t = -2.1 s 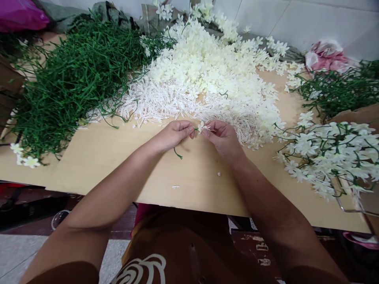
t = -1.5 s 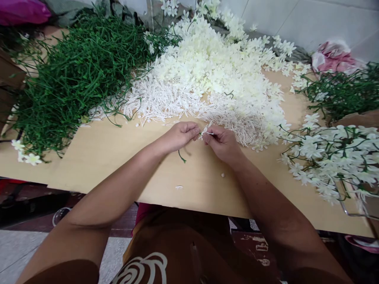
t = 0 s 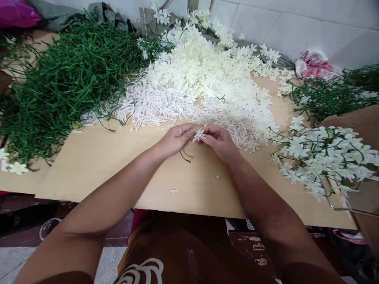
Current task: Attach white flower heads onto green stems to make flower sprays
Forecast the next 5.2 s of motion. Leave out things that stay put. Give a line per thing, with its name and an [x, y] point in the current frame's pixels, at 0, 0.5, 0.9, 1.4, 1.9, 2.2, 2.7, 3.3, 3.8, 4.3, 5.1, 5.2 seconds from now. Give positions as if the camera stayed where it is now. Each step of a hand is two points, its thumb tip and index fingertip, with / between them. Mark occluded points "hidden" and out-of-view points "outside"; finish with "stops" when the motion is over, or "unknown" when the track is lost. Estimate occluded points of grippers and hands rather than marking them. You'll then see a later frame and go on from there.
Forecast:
forked green stem: [183, 155] [182, 156] [182, 156] [181, 158] [182, 158] [183, 160] [181, 159] [183, 156] [181, 134] [183, 139] [184, 144] [183, 146]
white flower head: [199, 136] [199, 133] [200, 134] [199, 137] [197, 139] [197, 139] [196, 137] [196, 137] [197, 136] [196, 158] stops
left hand: [202, 129]/[191, 141] [202, 128]/[191, 140] [203, 130]/[193, 142] [202, 130]/[189, 142] [199, 133]/[188, 142] [194, 136]/[188, 143] [196, 134]/[188, 142] [195, 134]/[187, 142] [186, 122]/[190, 133] [184, 130]/[185, 116] [187, 138]/[191, 136] [188, 138]/[190, 137]
right hand: [196, 136]/[198, 138] [196, 136]/[196, 138] [198, 134]/[198, 140] [195, 138]/[198, 141] [196, 140]/[200, 145] [195, 139]/[200, 145] [192, 139]/[199, 144] [192, 137]/[200, 143] [202, 136]/[195, 136] [201, 155]/[199, 159] [202, 100]/[204, 101] [199, 98]/[203, 97]

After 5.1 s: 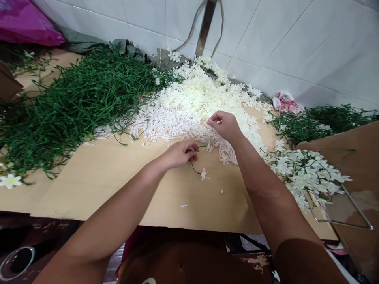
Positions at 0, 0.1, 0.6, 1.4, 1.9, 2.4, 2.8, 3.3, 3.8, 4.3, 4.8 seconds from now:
forked green stem: [192, 160] [191, 161] [187, 167] [186, 160] stops
white flower head: [204, 174] [203, 174] [197, 182] [196, 176] stops
white flower head: hidden hidden hidden [186, 136] [190, 137] [192, 139] [194, 139] [194, 142] [194, 148] [194, 148] [193, 141]
left hand: [194, 154]/[198, 153] [195, 154]/[197, 154] [198, 151]/[189, 160] [187, 135]/[184, 140] [190, 140]/[185, 144] [187, 144]/[185, 149] [189, 141]/[188, 143] [188, 142]/[186, 138] [188, 141]/[188, 142] [187, 148]/[186, 148] [189, 142]/[186, 141]
right hand: [207, 123]/[209, 124] [204, 121]/[207, 120] [205, 120]/[207, 120] [200, 135]/[193, 135] [195, 139]/[193, 137] [194, 140]/[192, 139] [194, 140]/[196, 136] [197, 137]/[198, 139] [199, 141]/[195, 143] [198, 145]/[193, 146] [196, 142]/[196, 141]

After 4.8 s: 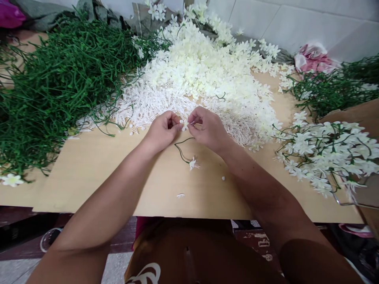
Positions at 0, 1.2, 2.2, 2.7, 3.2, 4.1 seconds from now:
forked green stem: [179, 147] [179, 147] [188, 155] [183, 150] [182, 152] [183, 154]
white flower head: [184, 124] [188, 121] [209, 134] [207, 130] [203, 132] [199, 135]
thin white stamen: [192, 125] [194, 117] [213, 132] [210, 129] [208, 131] [204, 134]
left hand: [182, 126]/[178, 124] [189, 122]/[183, 120] [189, 135]/[193, 137] [196, 130]/[194, 131] [202, 133]/[196, 133] [198, 134]/[192, 136]
right hand: [190, 125]/[189, 124] [186, 119]/[195, 115] [206, 136]/[211, 135] [207, 131]/[209, 131] [200, 135]/[205, 134] [192, 135]/[202, 136]

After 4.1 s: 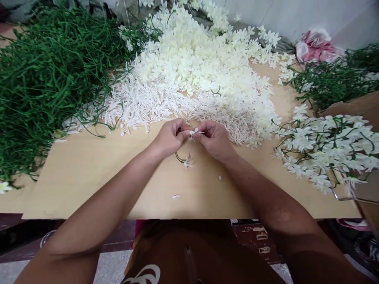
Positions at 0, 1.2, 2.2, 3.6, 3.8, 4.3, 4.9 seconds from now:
forked green stem: [177, 155] [179, 153] [180, 154] [173, 157] [173, 159] [173, 162] [172, 162]
white flower head: [187, 162] [194, 164] [198, 164] [181, 167] [182, 169] [182, 174] [181, 174]
left hand: [193, 133]/[187, 135] [201, 132]/[186, 144] [201, 127]/[184, 142] [201, 128]/[191, 144] [201, 129]/[189, 145] [201, 132]/[192, 146] [198, 131]/[193, 145]
right hand: [186, 135]/[197, 135] [190, 142]/[197, 136] [194, 135]/[197, 133] [196, 133]/[201, 135] [193, 136]/[200, 135] [188, 141]/[197, 138] [190, 138]/[197, 137]

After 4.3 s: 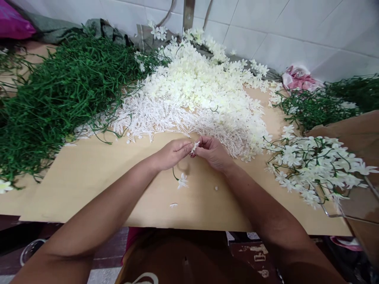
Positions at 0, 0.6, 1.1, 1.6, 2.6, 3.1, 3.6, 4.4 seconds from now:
forked green stem: [174, 170] [173, 170] [180, 158] hidden hidden hidden hidden hidden
white flower head: [195, 147] [194, 146] [208, 150] hidden hidden hidden hidden hidden
thin white stamen: [199, 143] [199, 145] [214, 148] hidden hidden hidden hidden hidden
short green stem piece: [214, 110] [214, 110] [214, 110] [214, 110] [215, 113] [222, 107] [201, 129] [134, 188]
left hand: [200, 144]/[192, 156] [198, 143]/[192, 155] [195, 136]/[188, 151] [194, 140]/[189, 152] [194, 141]/[190, 152] [194, 140]/[189, 151] [197, 140]/[197, 133] [136, 186]/[149, 171]
right hand: [189, 151]/[196, 149] [191, 149]/[197, 149] [204, 153]/[213, 152] unknown

